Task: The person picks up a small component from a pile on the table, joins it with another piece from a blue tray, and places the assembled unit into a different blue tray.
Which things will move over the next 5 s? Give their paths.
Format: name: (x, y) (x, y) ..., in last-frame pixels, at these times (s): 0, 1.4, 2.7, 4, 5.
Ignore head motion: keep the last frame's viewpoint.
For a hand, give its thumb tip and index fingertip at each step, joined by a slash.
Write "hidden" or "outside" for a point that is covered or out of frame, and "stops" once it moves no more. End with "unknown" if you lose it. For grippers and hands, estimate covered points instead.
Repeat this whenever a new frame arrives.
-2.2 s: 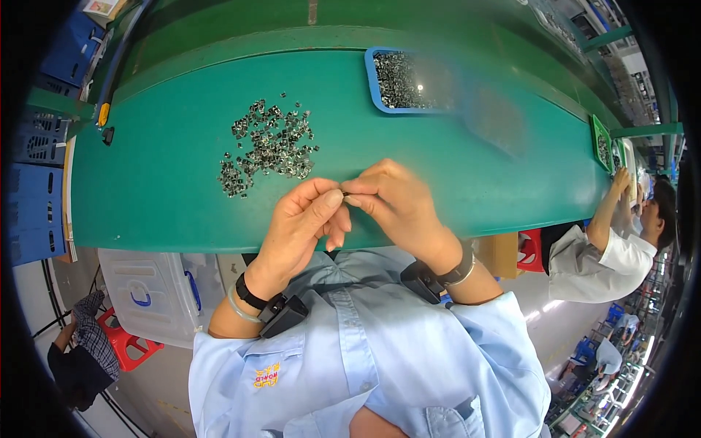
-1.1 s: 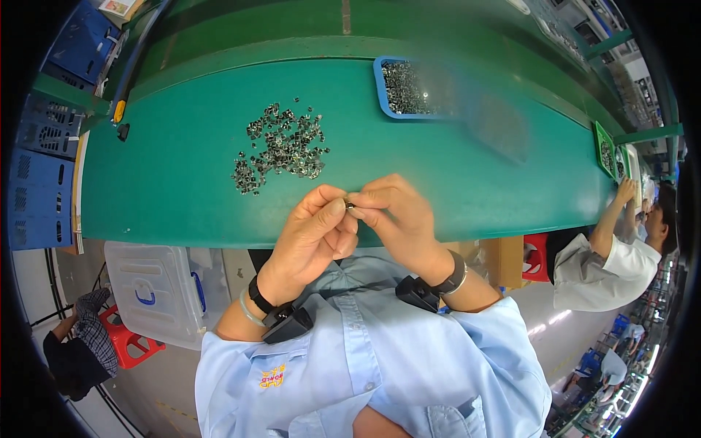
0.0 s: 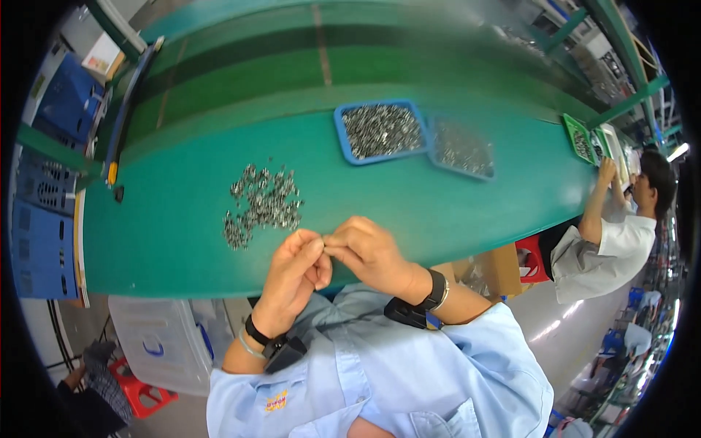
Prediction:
small black and metal component: hidden hidden hidden (338, 205) (339, 240)
right hand: (331, 250)/(331, 240) (325, 207)/(322, 199) (297, 169)/(293, 160) (348, 206)/(340, 202) (346, 244)/(348, 237)

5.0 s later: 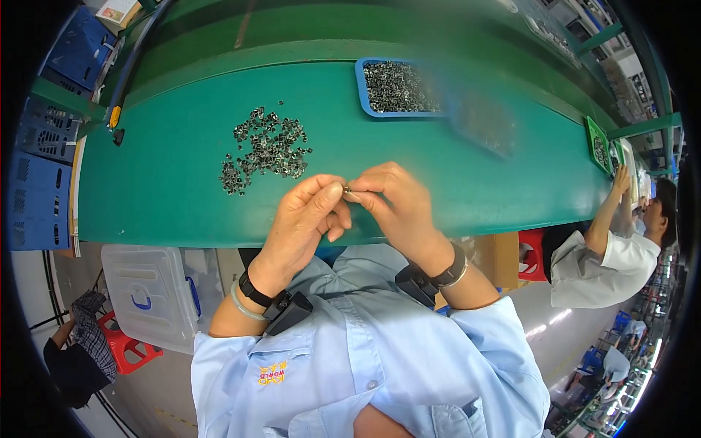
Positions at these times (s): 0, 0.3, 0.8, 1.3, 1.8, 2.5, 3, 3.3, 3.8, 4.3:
left hand: (336, 185)/(347, 190) (339, 189)/(345, 195) (335, 186)/(341, 196) (328, 195)/(337, 203) (334, 194)/(337, 203) (301, 181)/(310, 178) (297, 187)/(307, 181) (330, 190)/(339, 192) (339, 190)/(350, 192) (334, 192)/(340, 197)
right hand: (354, 197)/(357, 188) (354, 201)/(357, 193) (354, 200)/(356, 191) (349, 210)/(351, 203) (354, 207)/(355, 200) (424, 91)/(427, 85) (354, 195)/(352, 184) (352, 200)/(348, 188) (361, 199)/(362, 186) (350, 205)/(354, 192)

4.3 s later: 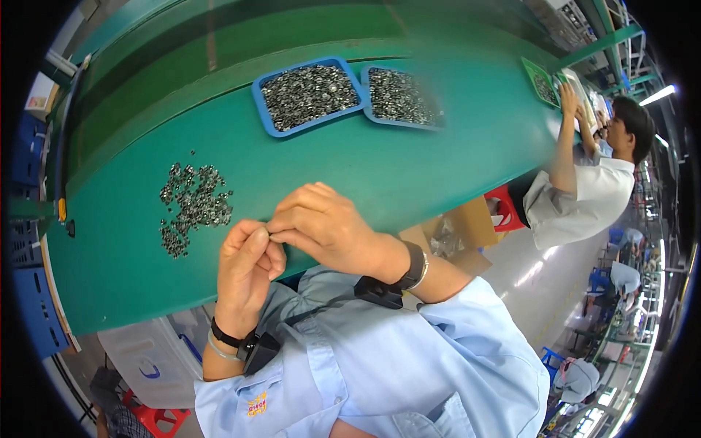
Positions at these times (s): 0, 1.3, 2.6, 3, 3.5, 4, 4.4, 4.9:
small black and metal component: hidden hidden (233, 192) (243, 222) (266, 224) (266, 221) (264, 225) (263, 228)
left hand: (260, 230)/(268, 232) (254, 233)/(267, 243) (226, 241)/(238, 232) (229, 230)/(243, 223) (252, 223)/(265, 223) (252, 222)/(268, 216) (249, 224)/(266, 224) (246, 231)/(263, 233)
right hand: (278, 238)/(276, 226) (284, 239)/(280, 232) (251, 186)/(247, 174) (255, 222)/(244, 210) (280, 224)/(269, 214) (281, 220)/(270, 212) (276, 225)/(267, 216) (273, 231)/(270, 221)

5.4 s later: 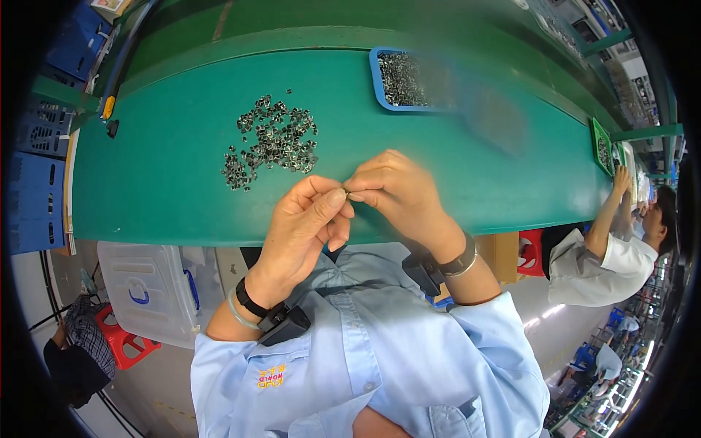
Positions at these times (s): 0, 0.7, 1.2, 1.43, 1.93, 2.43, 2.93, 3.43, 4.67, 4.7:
small black and metal component: (347, 194) (353, 199) (345, 200) (345, 199) (342, 201) (336, 208) (339, 204) (339, 200) (331, 211) (331, 211)
left hand: (335, 190)/(342, 196) (341, 192)/(342, 199) (329, 194)/(333, 206) (332, 194)/(335, 203) (329, 197)/(338, 200) (320, 206)/(334, 203) (327, 201)/(334, 203) (323, 198)/(337, 196) (324, 218)/(318, 207) (325, 218)/(319, 208)
right hand: (354, 197)/(352, 189) (358, 203)/(358, 192) (353, 205)/(355, 195) (352, 205)/(353, 193) (349, 207)/(348, 193) (343, 215)/(345, 207) (342, 211)/(345, 202) (345, 205)/(346, 197) (343, 218)/(341, 207) (343, 218)/(341, 208)

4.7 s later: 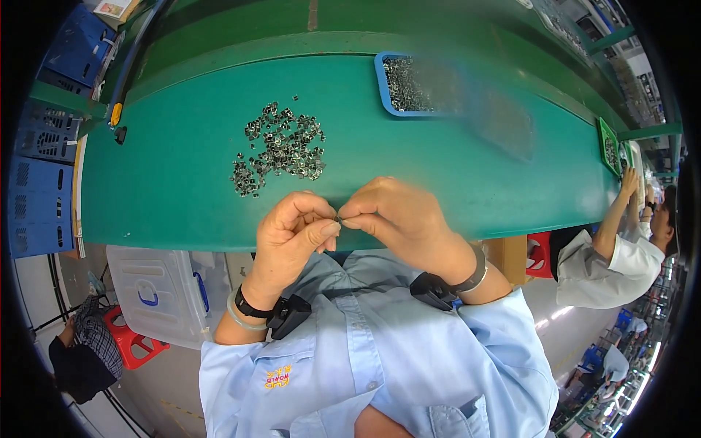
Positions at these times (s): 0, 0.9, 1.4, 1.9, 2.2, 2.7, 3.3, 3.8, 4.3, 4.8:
small black and metal component: hidden hidden hidden hidden (322, 166) (345, 194) (354, 210) (354, 214) (354, 218) (350, 222)
left hand: (332, 225)/(327, 215) (334, 220)/(331, 212) (331, 205)/(346, 202) (313, 213)/(328, 211) (300, 214)/(316, 212) (334, 192)/(348, 190) (343, 205)/(351, 206) (345, 212)/(348, 214) (338, 212)/(346, 216) (337, 216)/(341, 221)
right hand: (351, 225)/(349, 215) (354, 223)/(351, 212) (355, 212)/(354, 200) (411, 112)/(410, 102) (335, 172)/(334, 161) (354, 202)/(352, 185) (360, 215)/(360, 200) (360, 222)/(360, 211) (361, 222)/(362, 213) (355, 227)/(358, 220)

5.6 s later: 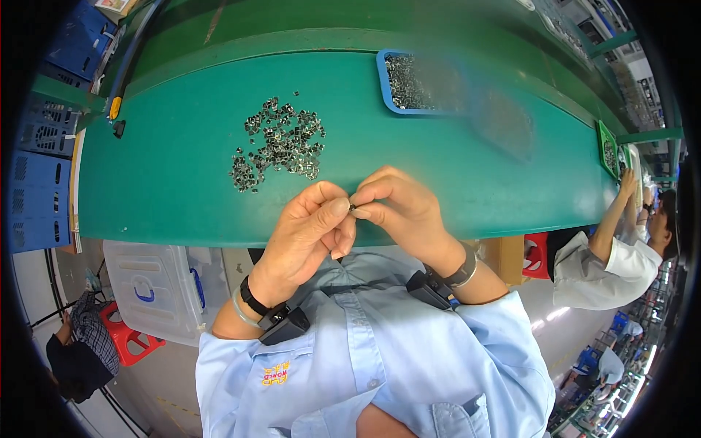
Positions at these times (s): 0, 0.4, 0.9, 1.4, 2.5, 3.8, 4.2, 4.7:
small black and metal component: hidden hidden hidden (324, 150) (350, 199) (359, 198) (365, 200) (364, 208)
left hand: (338, 198)/(347, 209) (341, 199)/(348, 206) (315, 192)/(325, 196) (304, 197)/(314, 201) (336, 187)/(350, 201) (347, 191)/(352, 200) (346, 192)/(358, 198) (347, 196)/(359, 199)
right hand: (356, 211)/(356, 200) (357, 209)/(359, 199) (429, 107)/(430, 100) (332, 154)/(331, 144) (356, 209)/(359, 196) (367, 202)/(368, 192) (366, 207)/(372, 196) (366, 214)/(372, 203)

